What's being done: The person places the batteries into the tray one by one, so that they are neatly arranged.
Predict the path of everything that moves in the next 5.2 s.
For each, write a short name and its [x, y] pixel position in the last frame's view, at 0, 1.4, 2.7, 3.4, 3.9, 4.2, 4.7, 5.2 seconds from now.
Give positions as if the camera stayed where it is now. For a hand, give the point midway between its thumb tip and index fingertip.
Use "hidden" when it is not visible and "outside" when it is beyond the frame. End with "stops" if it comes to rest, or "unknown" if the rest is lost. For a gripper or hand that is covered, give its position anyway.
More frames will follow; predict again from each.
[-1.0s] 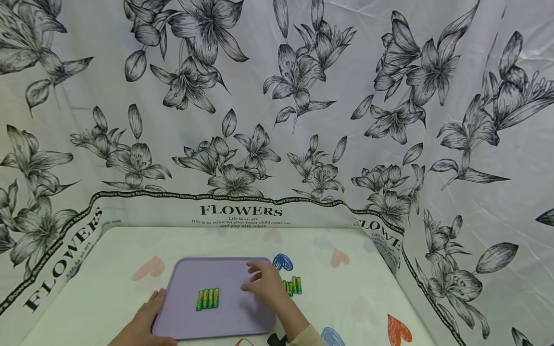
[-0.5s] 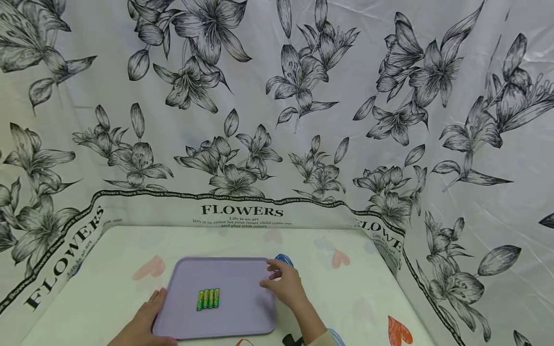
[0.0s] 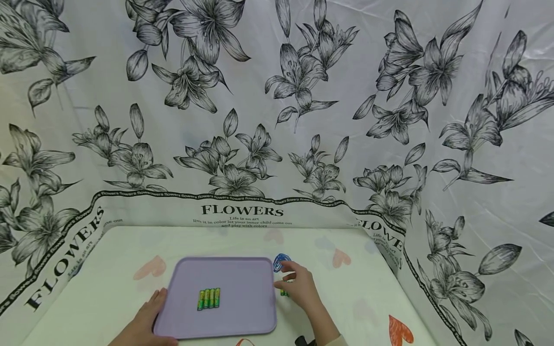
green and yellow battery: hidden [300, 285] [297, 279] [277, 279] [267, 275] [255, 276] [241, 278] [226, 285]
right hand: [272, 275] [292, 289] [289, 283] [270, 283] [259, 278] [247, 280] [232, 283] [216, 291]

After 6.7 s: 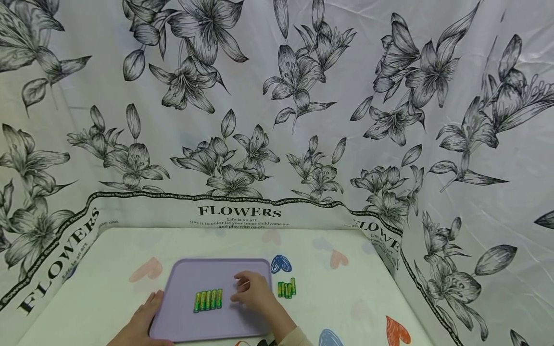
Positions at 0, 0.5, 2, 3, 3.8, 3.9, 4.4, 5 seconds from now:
green and yellow battery: [293, 285] [293, 285] [293, 285] [295, 282] [274, 280] [270, 279] [251, 281] [231, 292]
right hand: [225, 291] [241, 286] [289, 289] [289, 285] [267, 284] [263, 284] [243, 287] [222, 297]

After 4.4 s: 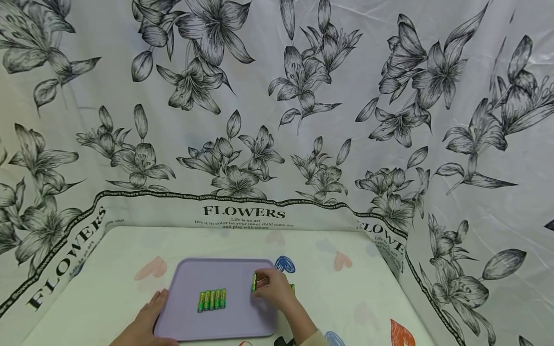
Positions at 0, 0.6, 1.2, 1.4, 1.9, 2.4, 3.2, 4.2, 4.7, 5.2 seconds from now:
green and yellow battery: [255, 282] [235, 292] [228, 296] stops
green and yellow battery: [293, 288] [293, 288] [293, 288] [293, 288] [293, 288] [293, 289] [294, 290] [280, 284] [261, 282] [241, 290]
right hand: [247, 287] [226, 297] [220, 301] [222, 298] [240, 278] [266, 279] [286, 294] [272, 288] [253, 286] [234, 295]

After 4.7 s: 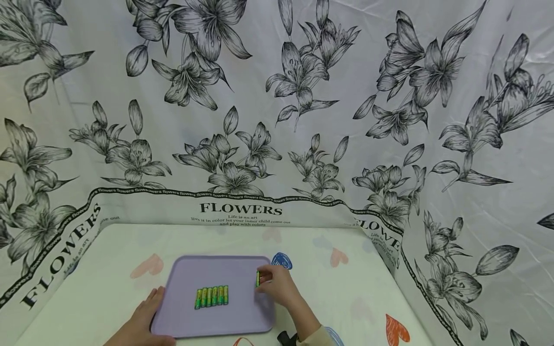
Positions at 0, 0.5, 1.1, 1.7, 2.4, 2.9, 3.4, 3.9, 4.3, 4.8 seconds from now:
green and yellow battery: [258, 279] [239, 287] [231, 294] stops
green and yellow battery: [287, 287] [287, 287] [287, 287] [287, 287] [287, 287] [287, 287] [287, 286] [283, 280] [271, 277] [252, 279]
right hand: [250, 283] [231, 292] [222, 300] [229, 289] [267, 279] [278, 284] [280, 291] [275, 285] [263, 281] [243, 284]

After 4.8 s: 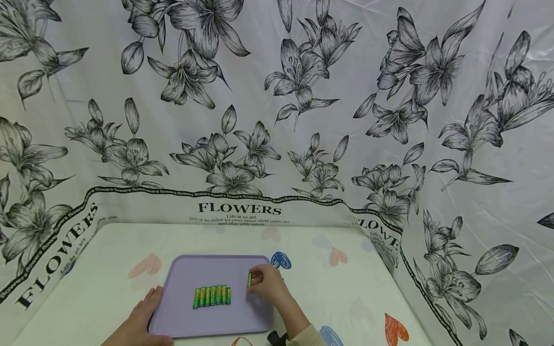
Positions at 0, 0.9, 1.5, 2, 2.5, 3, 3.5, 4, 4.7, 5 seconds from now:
green and yellow battery: [250, 280] [232, 294] stops
green and yellow battery: [283, 286] [283, 286] [283, 286] [283, 286] [283, 286] [283, 286] [283, 286] [283, 283] [269, 280] [258, 281]
right hand: [242, 285] [223, 300] [233, 292] [248, 288] [265, 284] [275, 288] [276, 291] [276, 287] [261, 284] [250, 287]

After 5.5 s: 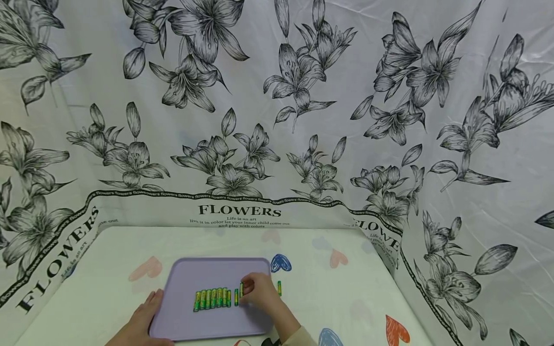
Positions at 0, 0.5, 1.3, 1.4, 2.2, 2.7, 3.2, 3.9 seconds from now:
green and yellow battery: [280, 288] [280, 288] hidden hidden [279, 289] [277, 286] [256, 286] [240, 294]
right hand: [234, 297] [229, 300] [250, 285] [255, 283] [272, 292] [270, 291] [248, 291] [232, 299]

